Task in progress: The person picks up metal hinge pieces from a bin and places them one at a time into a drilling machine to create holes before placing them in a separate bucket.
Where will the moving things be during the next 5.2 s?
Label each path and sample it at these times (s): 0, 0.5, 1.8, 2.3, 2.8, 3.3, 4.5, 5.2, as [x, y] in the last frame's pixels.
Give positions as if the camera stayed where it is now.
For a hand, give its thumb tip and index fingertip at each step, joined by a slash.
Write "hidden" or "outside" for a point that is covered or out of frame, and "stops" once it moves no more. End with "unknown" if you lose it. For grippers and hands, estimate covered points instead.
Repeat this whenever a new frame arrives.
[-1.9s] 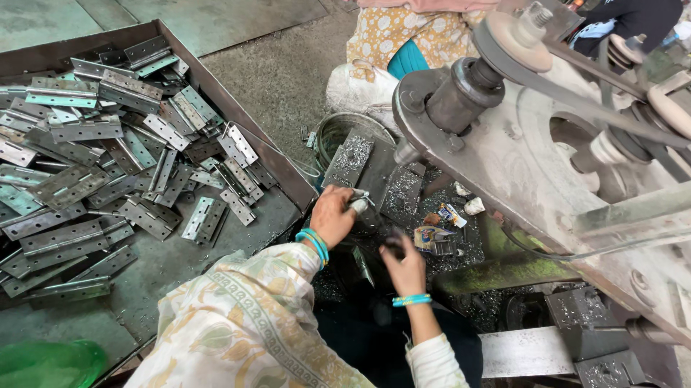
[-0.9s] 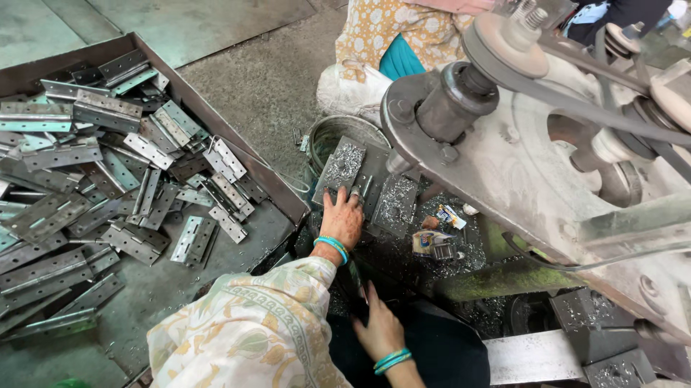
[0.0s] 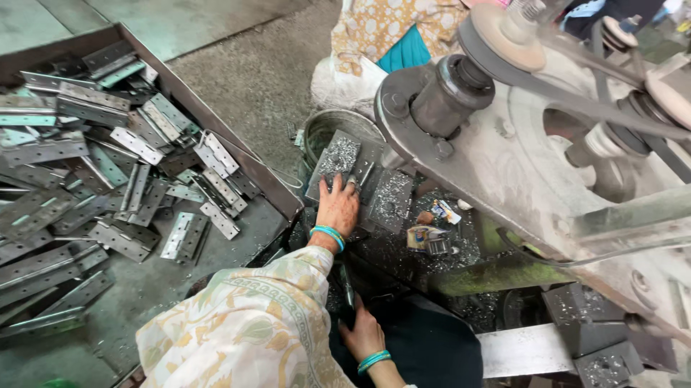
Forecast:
steel butt hinge: [365, 178] [363, 176] [369, 160] stops
steel butt hinge: [181, 235] [181, 235] [181, 233] hidden hidden hidden [362, 202] [359, 187]
left hand: [353, 203]/[353, 193] [351, 202]/[351, 191] [201, 252]/[190, 241] [190, 250]/[159, 238] [178, 251]/[155, 242] [192, 231]/[186, 217] [356, 234]/[357, 224] [355, 211]/[357, 202]
right hand: [342, 325]/[360, 294] [333, 326]/[350, 297] [352, 304]/[366, 278] [349, 304]/[362, 276] [346, 305]/[360, 277] [347, 306]/[362, 276] [348, 307]/[364, 276] [340, 320]/[355, 288]

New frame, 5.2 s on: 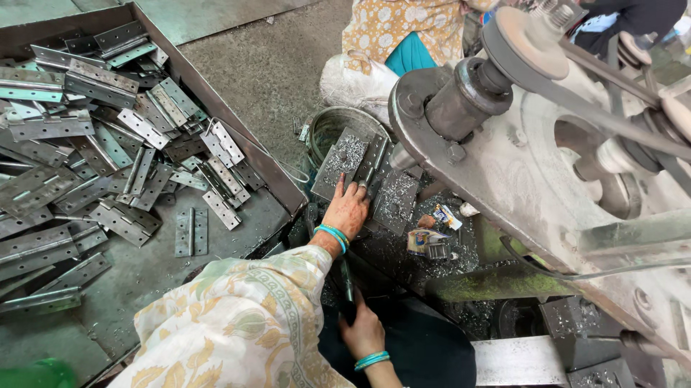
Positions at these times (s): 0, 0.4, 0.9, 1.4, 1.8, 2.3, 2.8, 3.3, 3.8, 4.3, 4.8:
steel butt hinge: [369, 181] [369, 181] [368, 183] [371, 185] [371, 185] [370, 181] [374, 175] [374, 173] [375, 171] [381, 163] [376, 167]
bent metal lever with black grip: [348, 289] [357, 273] [350, 287] [350, 290] [358, 273] [348, 291] [350, 293] [358, 278] [349, 289] [352, 289] [359, 277]
left hand: [363, 206]/[365, 197] [361, 211]/[364, 201] [362, 213]/[363, 206] [366, 214]/[365, 206] [367, 214]/[365, 204] [366, 213]/[366, 202] [362, 202]/[361, 193] [361, 195]/[360, 188] [360, 197]/[362, 185] [370, 187]/[367, 180] [366, 197]/[363, 187]
right hand: [341, 314]/[358, 283] [350, 299]/[365, 273] [345, 313]/[360, 285] [343, 312]/[359, 287] [354, 299]/[369, 273] [340, 318]/[357, 291] [345, 318]/[362, 288] [352, 304]/[366, 280] [343, 316]/[360, 288] [348, 311]/[362, 286] [351, 304]/[367, 276]

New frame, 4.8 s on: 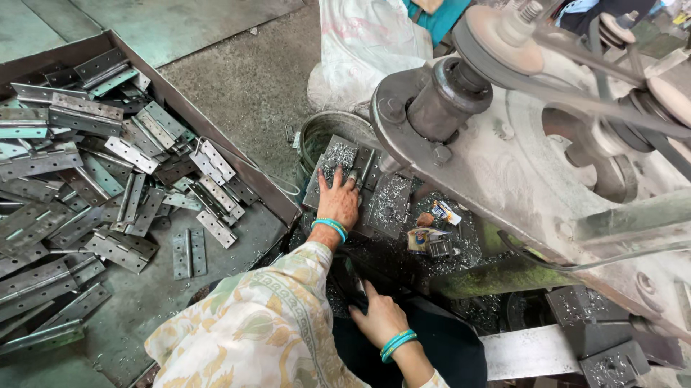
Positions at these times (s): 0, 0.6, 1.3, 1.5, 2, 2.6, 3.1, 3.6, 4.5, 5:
steel butt hinge: [366, 169] [368, 164] [371, 162] [370, 164] [357, 205] [359, 212] [365, 203] [363, 190] [363, 189] [361, 181]
bent metal lever with black grip: [357, 281] [356, 290] [348, 299] [355, 288] [359, 267] [360, 258] hidden hidden [360, 279] [350, 283]
left hand: [359, 200]/[355, 190] [359, 196]/[357, 185] [358, 191]/[356, 181] [358, 193]/[356, 184] [349, 235]/[342, 229] [346, 223]/[351, 206] [339, 205]/[341, 186] [353, 220]/[352, 210] [350, 212]/[351, 202] [353, 209]/[352, 201]
right hand: [352, 310]/[366, 280] [350, 316]/[366, 286] [341, 325]/[357, 294] [348, 316]/[364, 286] [355, 298]/[371, 270] [365, 267]/[384, 244] [380, 223]/[381, 208] [376, 250]/[382, 231] [358, 309]/[372, 294] [346, 320]/[361, 299]

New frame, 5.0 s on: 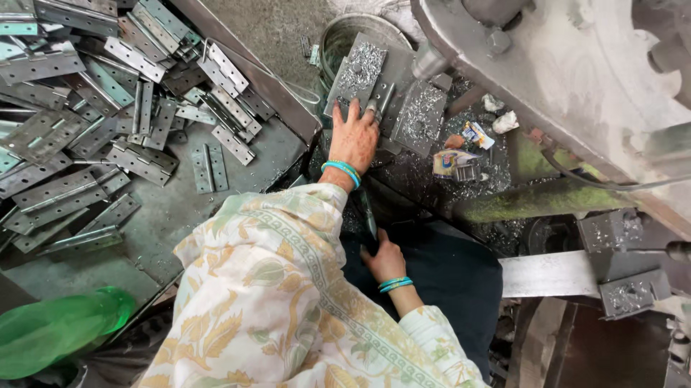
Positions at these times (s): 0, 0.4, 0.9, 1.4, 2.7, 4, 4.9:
steel butt hinge: [383, 103] [384, 108] [386, 105] [386, 100] [393, 73] stops
steel butt hinge: [208, 168] [208, 168] [208, 168] [208, 168] hidden [324, 121] [382, 114]
bent metal lever with black grip: [367, 216] [380, 221] [369, 232] [366, 241] [374, 213] [376, 216] [369, 228]
left hand: [373, 135]/[372, 127] [374, 134]/[372, 127] [374, 131]/[374, 122] [373, 126]/[372, 120] [239, 167]/[232, 148] [310, 124]/[292, 80] [375, 144]/[372, 135]
right hand: [363, 251]/[378, 232] [372, 244]/[386, 226] [363, 254]/[378, 234] [358, 261]/[373, 237] [377, 238]/[389, 220] [372, 243]/[383, 224] [367, 255]/[382, 228]

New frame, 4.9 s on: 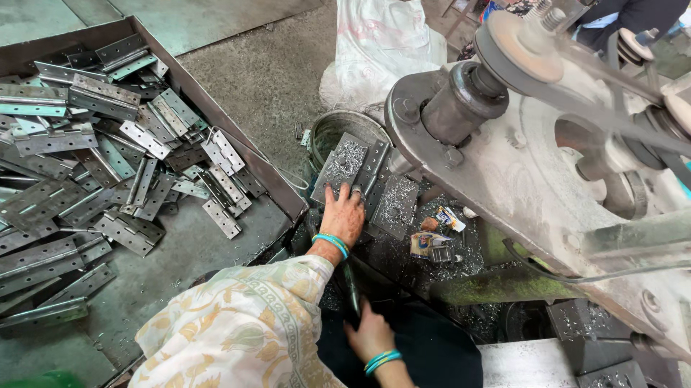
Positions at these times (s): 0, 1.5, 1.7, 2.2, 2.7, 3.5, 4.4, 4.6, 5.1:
steel butt hinge: [367, 189] [368, 181] [367, 180] [372, 182] [370, 176] [372, 173] [378, 168] [376, 169] [365, 195]
left hand: [359, 214]/[358, 205] [359, 202]/[358, 195] [358, 206]/[357, 201] [360, 207]/[361, 199] [360, 207]/[359, 195] [362, 198]/[362, 191] [366, 193]/[365, 186] [365, 193]/[363, 187] [354, 225]/[350, 223]
right hand: [348, 322]/[364, 294] [345, 319]/[358, 295] [351, 308]/[365, 286] [349, 318]/[361, 295] [342, 321]/[358, 296] [342, 326]/[357, 301] [340, 322]/[356, 299] [341, 324]/[357, 300] [355, 305]/[365, 285]

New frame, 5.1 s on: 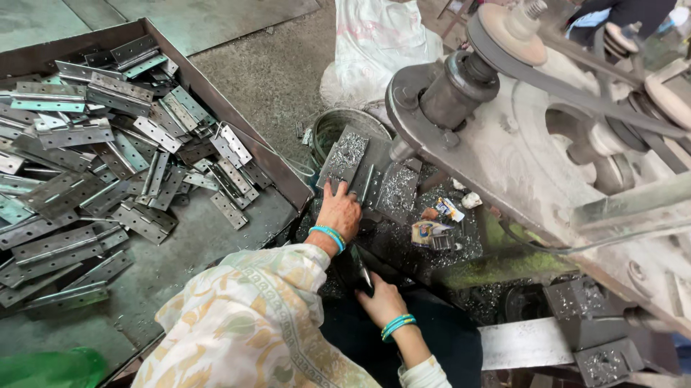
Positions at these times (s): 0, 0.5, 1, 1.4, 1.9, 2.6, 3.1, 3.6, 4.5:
steel butt hinge: [366, 185] [366, 200] [380, 206] [368, 191] [368, 179] [369, 169] [367, 168] [370, 165] [372, 161]
bent metal lever with black grip: [363, 272] [363, 278] [365, 273] [365, 273] [358, 270] [349, 282] [356, 280] [354, 279] [358, 268]
left hand: [355, 216]/[352, 214] [355, 219]/[355, 211] [362, 197]/[366, 187] [358, 209]/[357, 193] [359, 204]/[358, 195] [360, 194]/[359, 188] [358, 189]/[357, 184] [361, 193]/[361, 182] [319, 176]/[318, 158]
right hand: [357, 292]/[367, 274] [356, 295]/[367, 278] [387, 225]/[398, 210] [374, 227]/[375, 207] [353, 303]/[367, 270] [346, 310]/[361, 281] [350, 304]/[364, 277] [349, 306]/[365, 278] [357, 289]/[371, 264]

